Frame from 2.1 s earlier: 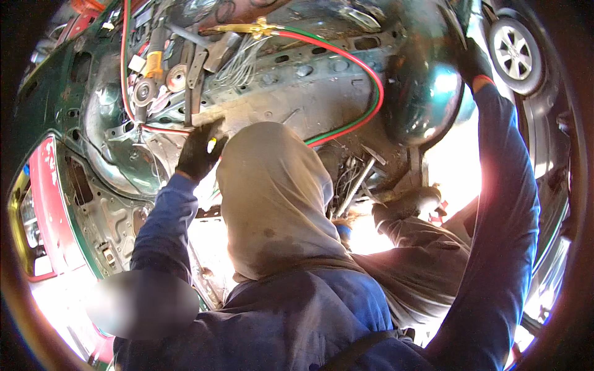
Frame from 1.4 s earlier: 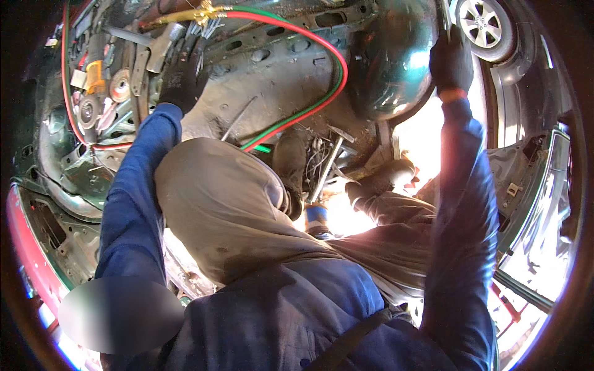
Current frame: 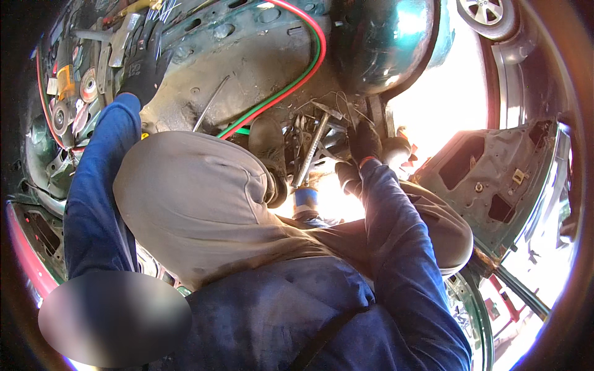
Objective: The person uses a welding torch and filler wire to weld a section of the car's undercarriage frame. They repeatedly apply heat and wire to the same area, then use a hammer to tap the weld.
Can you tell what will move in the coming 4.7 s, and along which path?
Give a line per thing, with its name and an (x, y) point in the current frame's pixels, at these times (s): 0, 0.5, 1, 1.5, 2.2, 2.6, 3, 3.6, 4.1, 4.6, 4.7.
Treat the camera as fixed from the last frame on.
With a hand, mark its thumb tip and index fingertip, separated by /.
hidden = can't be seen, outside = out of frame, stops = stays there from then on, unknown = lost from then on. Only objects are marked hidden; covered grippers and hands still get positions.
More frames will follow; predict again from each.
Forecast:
metal-handled pointed hammer: (313, 146) (313, 146) (313, 146) (321, 135) (345, 139) (370, 70) (328, 15) outside outside outside outside
flat steel bar: (352, 117) (329, 99) (285, 46) outside outside outside outside outside stops
left hand: (166, 49)/(160, 21) (167, 52)/(158, 19) (269, 57)/(304, 15) outside outside outside outside outside outside outside outside
right hand: (351, 126)/(360, 128) (327, 113)/(330, 109) (291, 35)/(279, 21) (320, 137)/(330, 135) (343, 151)/(346, 153) (362, 102)/(367, 92) (352, 53)/(345, 19) outside (272, 2)/outside outside outside

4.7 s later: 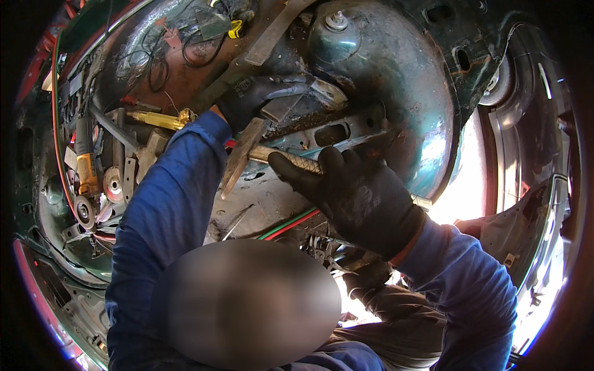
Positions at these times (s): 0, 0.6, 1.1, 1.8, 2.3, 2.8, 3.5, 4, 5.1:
metal-handled pointed hammer: (283, 160) (285, 159) (280, 184) (279, 180) (282, 166) (277, 200) (349, 258) (353, 253) (364, 260)
flat steel bar: (282, 104) (285, 107) (281, 111) (284, 113) (285, 112) (284, 113) (249, 221) (253, 232) hidden
left hand: (292, 94)/(309, 84) (290, 101)/(310, 84) (284, 105)/(308, 91) (283, 102)/(311, 92) (285, 102)/(313, 92) (282, 100)/(307, 89) (252, 230)/(260, 200) (255, 239)/(250, 233) (255, 304)/(253, 299)
right hand: (317, 188)/(282, 153) (312, 199)/(281, 166) (307, 212)/(276, 183) (305, 207)/(280, 179) (309, 197)/(283, 166) (303, 234)/(286, 197) (352, 273)/(354, 252) (354, 270)/(359, 249) (441, 166)/(470, 139)

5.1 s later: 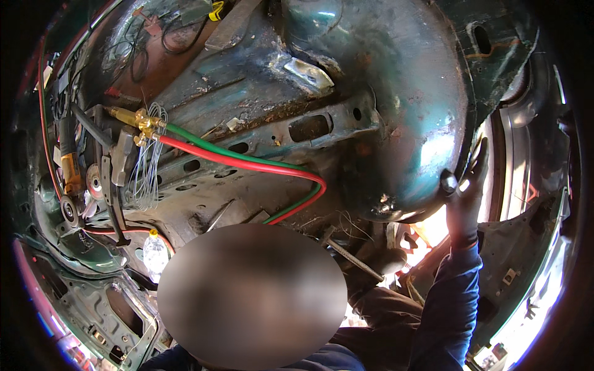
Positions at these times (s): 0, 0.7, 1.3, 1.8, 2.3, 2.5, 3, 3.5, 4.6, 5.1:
brass welding torch: (126, 116) (126, 116) (126, 116) (126, 116) (128, 108) (128, 105) hidden (415, 304) (507, 278) (456, 231)
red and green twin gas hose: (322, 185) (322, 185) (322, 185) (322, 185) (310, 168) (187, 270) (255, 236) (362, 258) (369, 269) (375, 255)
coil of filler wire: (146, 167) (146, 167) (146, 167) (146, 167) (154, 147) (158, 141) (155, 128) (150, 120) (165, 124) (159, 137)
left hand: (240, 298)/(239, 293) (240, 298)/(238, 293) (232, 286)/(231, 280) (170, 180)/(160, 158) (178, 170)/(174, 149) (181, 165)/(173, 147) (179, 157)/(171, 140) (171, 152)/(168, 133) (195, 156)/(186, 130) (196, 160)/(183, 134)
right hand: (446, 170)/(482, 140) (450, 165)/(480, 141) (452, 157)/(481, 137) (186, 154)/(188, 110) (140, 117)/(162, 94) (143, 102)/(162, 96) unknown

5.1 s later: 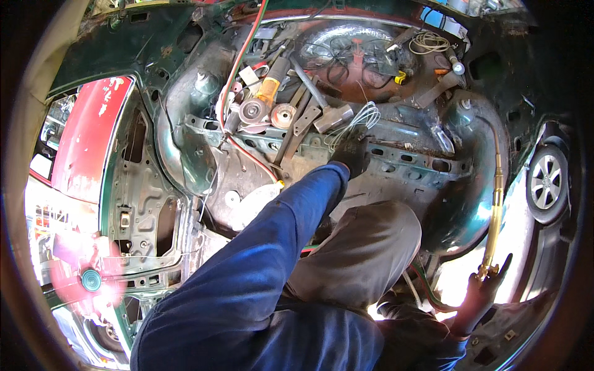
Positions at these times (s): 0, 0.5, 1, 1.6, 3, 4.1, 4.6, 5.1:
brass welding torch: (497, 206) (475, 224) (466, 246) (477, 225) (509, 224) (520, 203) (500, 218) (503, 210)
red and green twin gas hose: (425, 283) (412, 282) (400, 278) (401, 269) (408, 271) (414, 262) (408, 269) (410, 271)
coil of filler wire: (357, 125) (372, 130) stops
red-handled wire brush: hidden hidden (306, 81) hidden (396, 148) (463, 236) (421, 126) (414, 123)
left hand: (368, 153)/(368, 135) (353, 90)/(356, 83) (322, 85)/(322, 75) (326, 44)/(323, 30) (397, 152)/(396, 155) (459, 228)/(436, 225) (412, 131)/(408, 128) (401, 128)/(403, 120)
right hand: (478, 280)/(510, 256) (459, 294)/(491, 271) (451, 297)/(483, 281) (459, 294)/(493, 273) (475, 303)/(506, 285) (479, 282)/(508, 253) (469, 290)/(501, 272) (474, 283)/(505, 268)

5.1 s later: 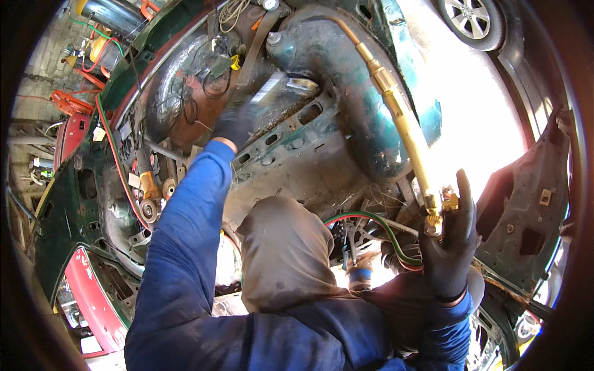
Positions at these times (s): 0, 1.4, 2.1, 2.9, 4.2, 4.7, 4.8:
brass welding torch: (397, 107) (403, 102) (409, 100) (407, 102) (388, 96) (398, 104) (407, 107)
red and green twin gas hose: (376, 219) (367, 214) (367, 211) (371, 212) (363, 223) (370, 239) (372, 242)
red-handled wire brush: (260, 96) (278, 106) (244, 94) (265, 82) (273, 96) (241, 97) (246, 98)
left hand: (253, 111)/(252, 102) (261, 124)/(263, 110) (244, 108)/(238, 96) (267, 101)/(259, 91) (250, 126)/(257, 113) (245, 109)/(238, 109) (244, 110)/(235, 108)
right hand: (426, 221)/(463, 171) (437, 221)/(465, 167) (439, 223)/(467, 171) (436, 228)/(470, 173) (429, 224)/(460, 162) (435, 232)/(467, 176) (437, 236)/(470, 180)

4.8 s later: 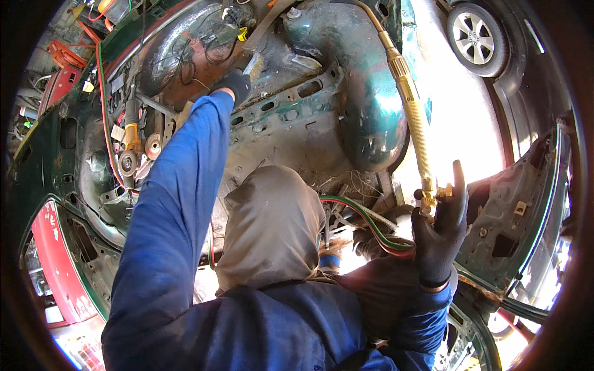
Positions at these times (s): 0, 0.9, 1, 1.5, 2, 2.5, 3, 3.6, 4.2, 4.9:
brass welding torch: (407, 91) (444, 75) (468, 91) (398, 74) (408, 116) (405, 110) (408, 107) (414, 115) (426, 118) (411, 76)
red and green twin gas hose: (360, 210) (378, 247) (378, 249) (370, 240) (376, 247) (322, 184) (325, 185) (322, 189) (325, 191) (337, 211)
red-handled wire brush: (250, 68) (241, 97) stops
green lighter: hidden (266, 205) (266, 205) (266, 205) hidden hidden hidden hidden hidden (191, 132)
left hand: (246, 77)/(237, 75) (234, 229)/(234, 224) (231, 230)/(231, 226) (264, 207)/(265, 203) (280, 202)/(277, 201) (282, 201)/(279, 203) (278, 204)/(276, 205) (278, 202)/(277, 202) (277, 202)/(274, 198) (190, 133)/(192, 126)
right hand: (422, 211)/(456, 162) (443, 210)/(471, 174) (455, 208)/(475, 172) (413, 189)/(425, 165) (402, 236)/(415, 218) (398, 221)/(415, 202) (403, 226)/(419, 205) (405, 236)/(422, 215) (411, 242)/(428, 225) (417, 229)/(429, 201)

